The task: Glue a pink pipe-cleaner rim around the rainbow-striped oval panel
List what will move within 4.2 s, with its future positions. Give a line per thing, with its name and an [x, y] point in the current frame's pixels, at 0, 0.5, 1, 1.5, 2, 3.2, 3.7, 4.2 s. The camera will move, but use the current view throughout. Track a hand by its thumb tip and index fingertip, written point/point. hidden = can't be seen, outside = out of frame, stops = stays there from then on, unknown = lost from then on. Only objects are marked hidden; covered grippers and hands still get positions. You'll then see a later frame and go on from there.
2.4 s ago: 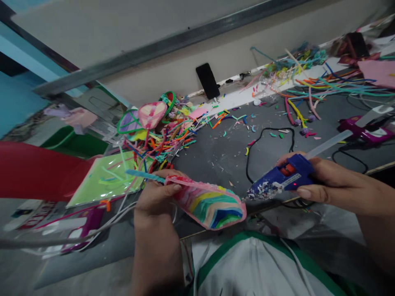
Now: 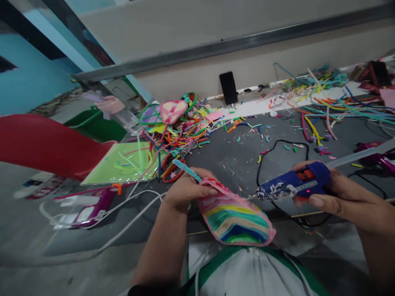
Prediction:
rainbow-striped oval panel: [236, 217] [236, 220] [237, 223] [238, 224] [237, 222] [231, 215] [228, 212] [224, 209]
blue hot glue gun: [296, 183] [287, 185] [282, 185] [272, 181] [275, 183] [306, 186] [310, 187] [316, 189]
left hand: [216, 194]/[216, 189] [220, 196]/[217, 191] [220, 199]/[220, 193] [225, 201]/[223, 195] [221, 200]/[220, 193] [210, 192]/[209, 186] [206, 190]/[206, 185] [202, 187]/[203, 182]
right hand: [308, 198]/[291, 174] [302, 200]/[288, 173] [299, 200]/[284, 174] [289, 196]/[277, 170] [291, 197]/[278, 174] [313, 201]/[293, 182] [315, 201]/[296, 178] [318, 203]/[296, 183]

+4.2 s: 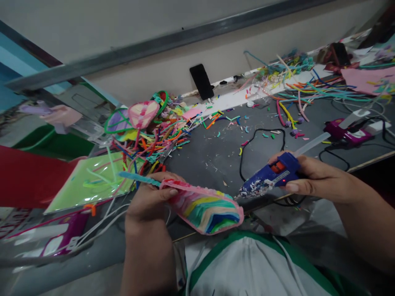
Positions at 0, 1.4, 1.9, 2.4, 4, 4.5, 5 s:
rainbow-striped oval panel: [204, 209] [204, 209] [199, 221] [175, 220] [168, 227] [175, 227] [162, 235]
blue hot glue gun: [272, 175] [283, 141] [282, 143] stops
left hand: [177, 191]/[178, 186] [177, 190]/[178, 185] [177, 208]/[179, 199] [153, 217]/[160, 211] [145, 219]/[152, 214] [155, 212]/[158, 210] [150, 217]/[155, 220]
right hand: [286, 185]/[267, 170] [284, 143]/[282, 148] unknown

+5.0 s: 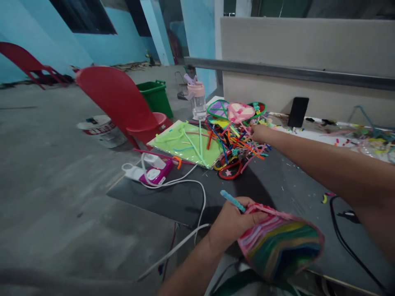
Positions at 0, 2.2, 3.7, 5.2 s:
rainbow-striped oval panel: [279, 243] [317, 255] [329, 237] [364, 283]
left hand: [270, 217]/[257, 218] [301, 219]/[285, 215] [300, 216]/[292, 201] [291, 291]/[288, 251]

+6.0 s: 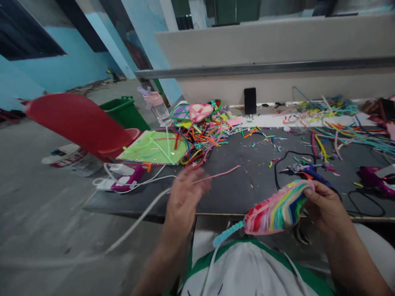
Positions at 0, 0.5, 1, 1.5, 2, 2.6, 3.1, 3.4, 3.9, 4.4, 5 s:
rainbow-striped oval panel: [263, 196] [256, 189] [256, 185] [259, 188] [261, 187] [261, 189] stops
pink pipe cleaner: [207, 178] [203, 180] [207, 153] [239, 172] [242, 171] [241, 172] [242, 173] [241, 174] [235, 177] [229, 181] [226, 184]
left hand: [199, 194]/[199, 179] [232, 173]/[230, 168] [231, 150]/[229, 153] [263, 170]/[264, 175] [266, 171]/[264, 176] [263, 172]/[263, 177] [263, 173]/[263, 178] [264, 172]/[264, 177] [258, 171]/[258, 175] [252, 173]/[255, 175] [253, 178]/[257, 180]

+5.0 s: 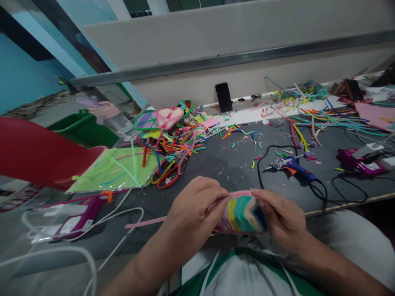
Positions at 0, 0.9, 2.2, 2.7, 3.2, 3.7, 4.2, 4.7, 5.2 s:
rainbow-striped oval panel: [233, 213] [233, 213] [239, 213] [240, 220] [243, 232] [242, 243] [238, 239] stops
pink pipe cleaner: [194, 210] [202, 215] [218, 202] [218, 205] [214, 221] [211, 231] [209, 230] stops
left hand: [224, 199]/[230, 200] [226, 202]/[233, 199] [232, 197]/[236, 195] [234, 198]/[235, 198] [243, 210]/[245, 210] [247, 219]/[248, 220] [237, 222]/[240, 218] stops
right hand: [264, 205]/[252, 194] [264, 202]/[253, 193] [266, 202]/[256, 185] [262, 201]/[251, 195] [270, 211]/[262, 207] [255, 219]/[250, 210] [258, 216]/[252, 216] [257, 213]/[252, 212] [257, 212]/[251, 212]

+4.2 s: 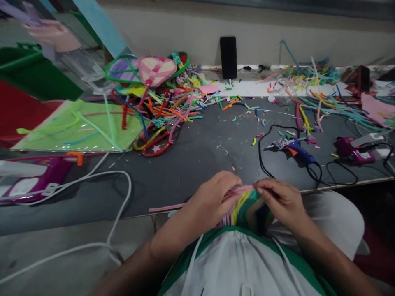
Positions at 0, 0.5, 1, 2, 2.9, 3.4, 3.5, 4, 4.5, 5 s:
rainbow-striped oval panel: [238, 210] [239, 208] [239, 208] [225, 157] [219, 154] [219, 156] [219, 155] [219, 156] [221, 158] [225, 148]
pink pipe cleaner: [207, 201] [208, 200] [208, 199] [193, 142] [196, 143] [195, 144] [195, 143] [196, 144] [196, 145] [202, 127]
left hand: [239, 195]/[242, 192] [240, 192]/[243, 192] [239, 193]/[243, 191] [223, 131]/[225, 132] [212, 142]/[220, 135] [214, 147]/[222, 137] [214, 147]/[223, 135] [214, 145]/[224, 136] [216, 146]/[218, 126] [201, 131]/[206, 120]
right hand: [261, 191]/[254, 190] [260, 188]/[254, 187] [259, 187]/[253, 186] [239, 126]/[234, 127] [239, 133]/[232, 129] [238, 135]/[226, 131] [238, 133]/[226, 131] [237, 135]/[227, 133] [236, 132]/[231, 133] [243, 125]/[240, 125]

